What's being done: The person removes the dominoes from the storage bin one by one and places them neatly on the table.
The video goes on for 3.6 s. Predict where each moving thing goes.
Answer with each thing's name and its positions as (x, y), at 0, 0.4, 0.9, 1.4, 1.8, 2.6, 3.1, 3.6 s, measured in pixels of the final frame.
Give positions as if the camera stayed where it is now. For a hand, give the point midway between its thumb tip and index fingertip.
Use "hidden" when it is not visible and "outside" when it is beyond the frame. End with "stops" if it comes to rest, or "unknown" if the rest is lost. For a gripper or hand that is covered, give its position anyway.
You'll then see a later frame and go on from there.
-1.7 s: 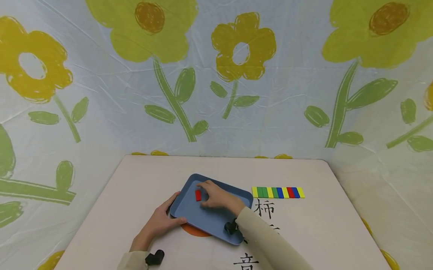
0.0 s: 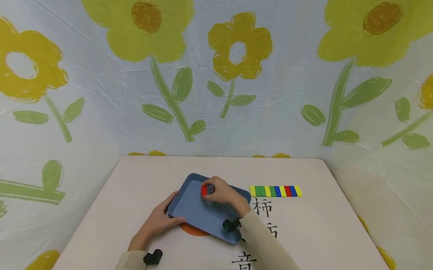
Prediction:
red domino: (204, 191) (218, 187) (242, 188) (268, 191) (281, 193) (301, 194) (304, 192) (303, 191)
right hand: (204, 193) (218, 190) (242, 189) (268, 192) (282, 195) (302, 197) (306, 195) (304, 194)

